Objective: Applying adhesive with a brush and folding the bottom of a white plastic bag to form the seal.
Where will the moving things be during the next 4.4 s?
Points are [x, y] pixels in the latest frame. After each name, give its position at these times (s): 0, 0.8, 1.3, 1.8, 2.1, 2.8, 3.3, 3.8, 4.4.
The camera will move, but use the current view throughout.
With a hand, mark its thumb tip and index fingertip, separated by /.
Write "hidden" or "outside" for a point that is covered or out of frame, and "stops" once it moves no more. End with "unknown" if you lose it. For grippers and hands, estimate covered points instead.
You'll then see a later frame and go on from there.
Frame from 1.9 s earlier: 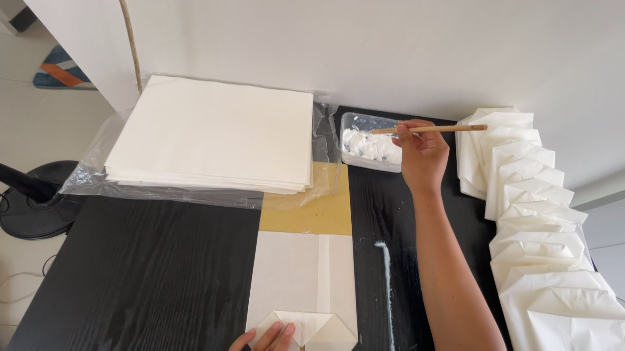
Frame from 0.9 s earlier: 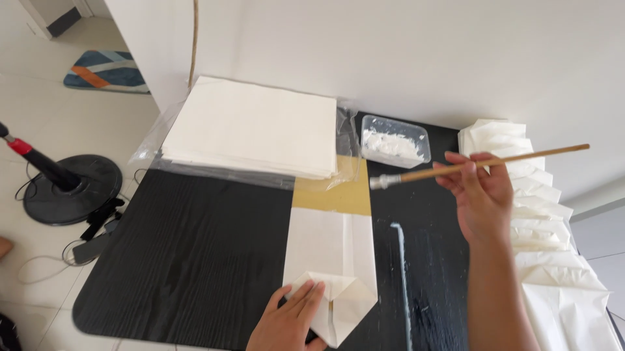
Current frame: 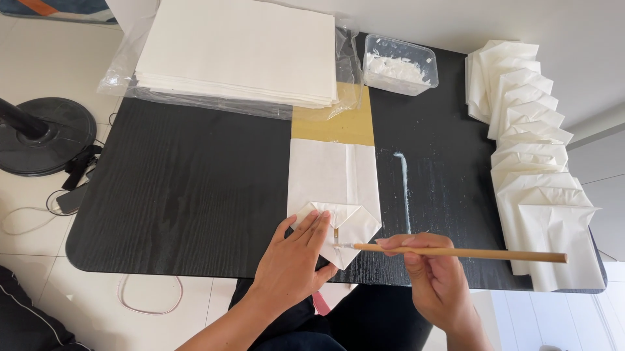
wooden glue brush: [451, 252] [463, 244] [458, 248] [455, 252] [460, 255] [463, 255] [467, 242] [463, 231] [471, 238]
right hand: [412, 255]/[406, 246] [415, 251]/[410, 243] [434, 253]/[429, 249] [426, 255]/[421, 251] [432, 262]/[428, 256] [436, 258]/[430, 256] [464, 245]/[460, 239] [423, 241]/[419, 236] [455, 241]/[455, 235]

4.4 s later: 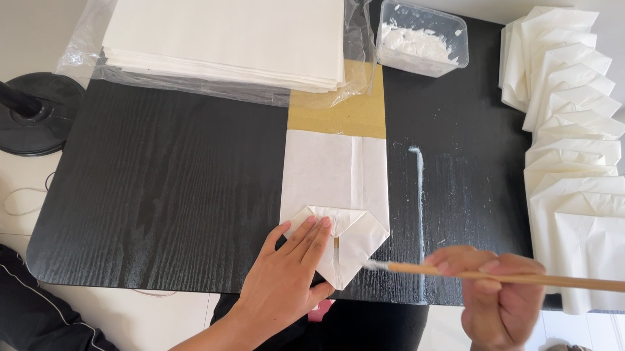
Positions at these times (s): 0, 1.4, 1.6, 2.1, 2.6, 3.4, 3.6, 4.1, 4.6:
wooden glue brush: [503, 277] [504, 304] [456, 323] [468, 325] [476, 328] [454, 341] [452, 328] [450, 325] [446, 325]
left hand: [333, 284]/[328, 225] [332, 284]/[327, 224] [332, 284]/[328, 225] [342, 295]/[329, 226] [339, 308]/[330, 228] [338, 307]/[330, 227] [339, 308]/[329, 227] [341, 314]/[327, 230] [326, 319]/[321, 261]
right hand: [482, 278]/[482, 270] [476, 300]/[483, 288] [448, 320]/[445, 307] [452, 322]/[444, 308] [468, 330]/[464, 318] [431, 338]/[427, 325] [446, 332]/[444, 321] [449, 331]/[446, 320] [455, 332]/[455, 323]

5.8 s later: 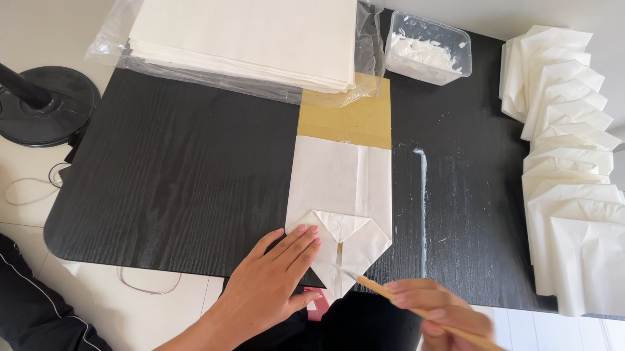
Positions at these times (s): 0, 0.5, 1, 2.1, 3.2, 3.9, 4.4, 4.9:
wooden glue brush: [435, 318] [433, 336] [423, 336] [475, 304] [478, 321] [478, 312] [487, 317] [482, 316]
right hand: [434, 324]/[430, 315] [417, 336]/[416, 325] [406, 332]/[405, 323] [431, 297]/[447, 291] [437, 314]/[435, 313] [446, 309]/[446, 312] [445, 317]/[443, 320] [429, 314]/[428, 319]

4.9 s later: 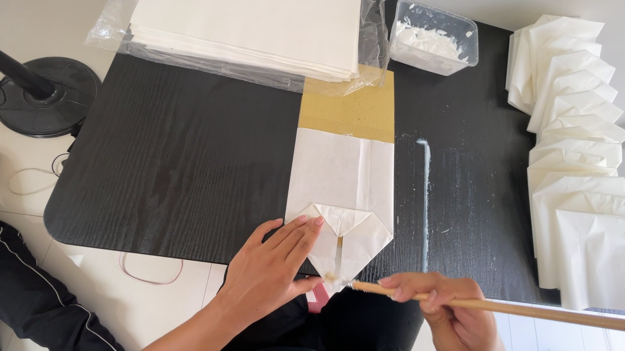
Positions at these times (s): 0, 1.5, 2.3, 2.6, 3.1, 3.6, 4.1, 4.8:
wooden glue brush: [483, 304] [465, 318] [463, 305] [469, 318] [481, 303] [486, 307] [510, 324] [497, 330]
right hand: [429, 302]/[428, 307] [426, 312]/[424, 318] [426, 296]/[425, 303] [458, 321]/[451, 331] [438, 299]/[436, 306] [447, 303]/[445, 309] [460, 314]/[459, 321] [470, 319]/[473, 333]

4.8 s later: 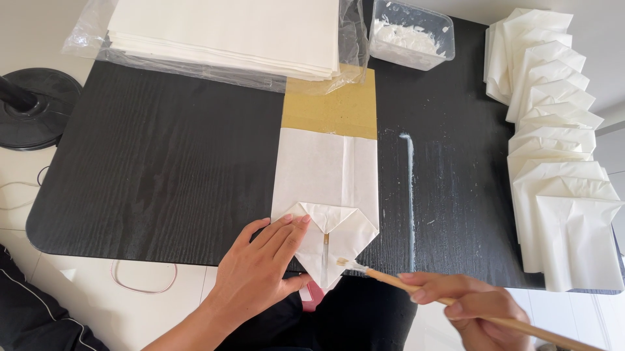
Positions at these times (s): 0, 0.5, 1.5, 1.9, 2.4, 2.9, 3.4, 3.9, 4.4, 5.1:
wooden glue brush: [474, 311] [463, 318] [484, 307] [486, 311] [550, 92] [453, 64] stops
white folded bag: [326, 200] [326, 201] [326, 201] [326, 202] [325, 203] [323, 203] [327, 206] [333, 213] [337, 226] [334, 220]
yellow cardboard template: [330, 102] [330, 102] [330, 102] [330, 102] [331, 100] [331, 99] [331, 102] [333, 109] [341, 121] [338, 120]
left hand: [310, 275]/[307, 220] [309, 277]/[306, 220] [310, 273]/[307, 221] [309, 273]/[308, 221] [306, 276]/[306, 222] [312, 278]/[303, 225] [307, 276]/[305, 216] [309, 278]/[313, 229] [318, 293]/[314, 243] [335, 275]/[316, 217]
right hand: [453, 304]/[455, 317] [437, 310]/[431, 322] [451, 302]/[448, 310] [453, 306]/[452, 314] [513, 85]/[530, 82] [442, 59]/[443, 49] [466, 125]/[498, 94] [375, 288]/[368, 225] [361, 294]/[374, 244] [342, 278]/[368, 234]

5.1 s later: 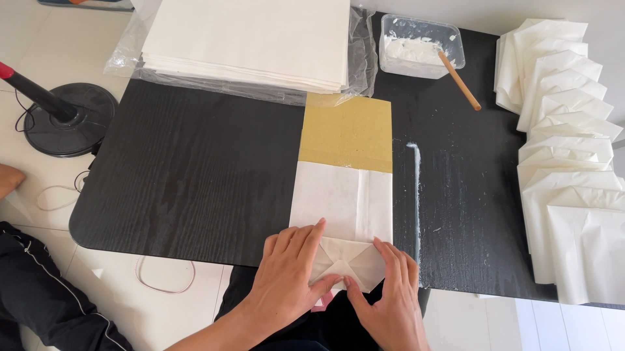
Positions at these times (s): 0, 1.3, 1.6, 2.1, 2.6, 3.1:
white folded bag: [342, 226] [342, 228] [341, 235] [318, 239] [318, 235] [322, 235]
yellow cardboard template: [347, 132] [346, 133] [347, 137] [356, 152] [359, 145] [360, 143]
left hand: [341, 279]/[324, 223] [324, 278]/[335, 266] [330, 297]/[336, 277] [283, 293]/[299, 278] [305, 303]/[294, 269] [315, 305]/[298, 262]
right hand: [348, 282]/[375, 240] [366, 292]/[355, 275] [362, 308]/[364, 269] [367, 144]/[392, 115] [357, 209]/[367, 192] [360, 198]/[367, 197]

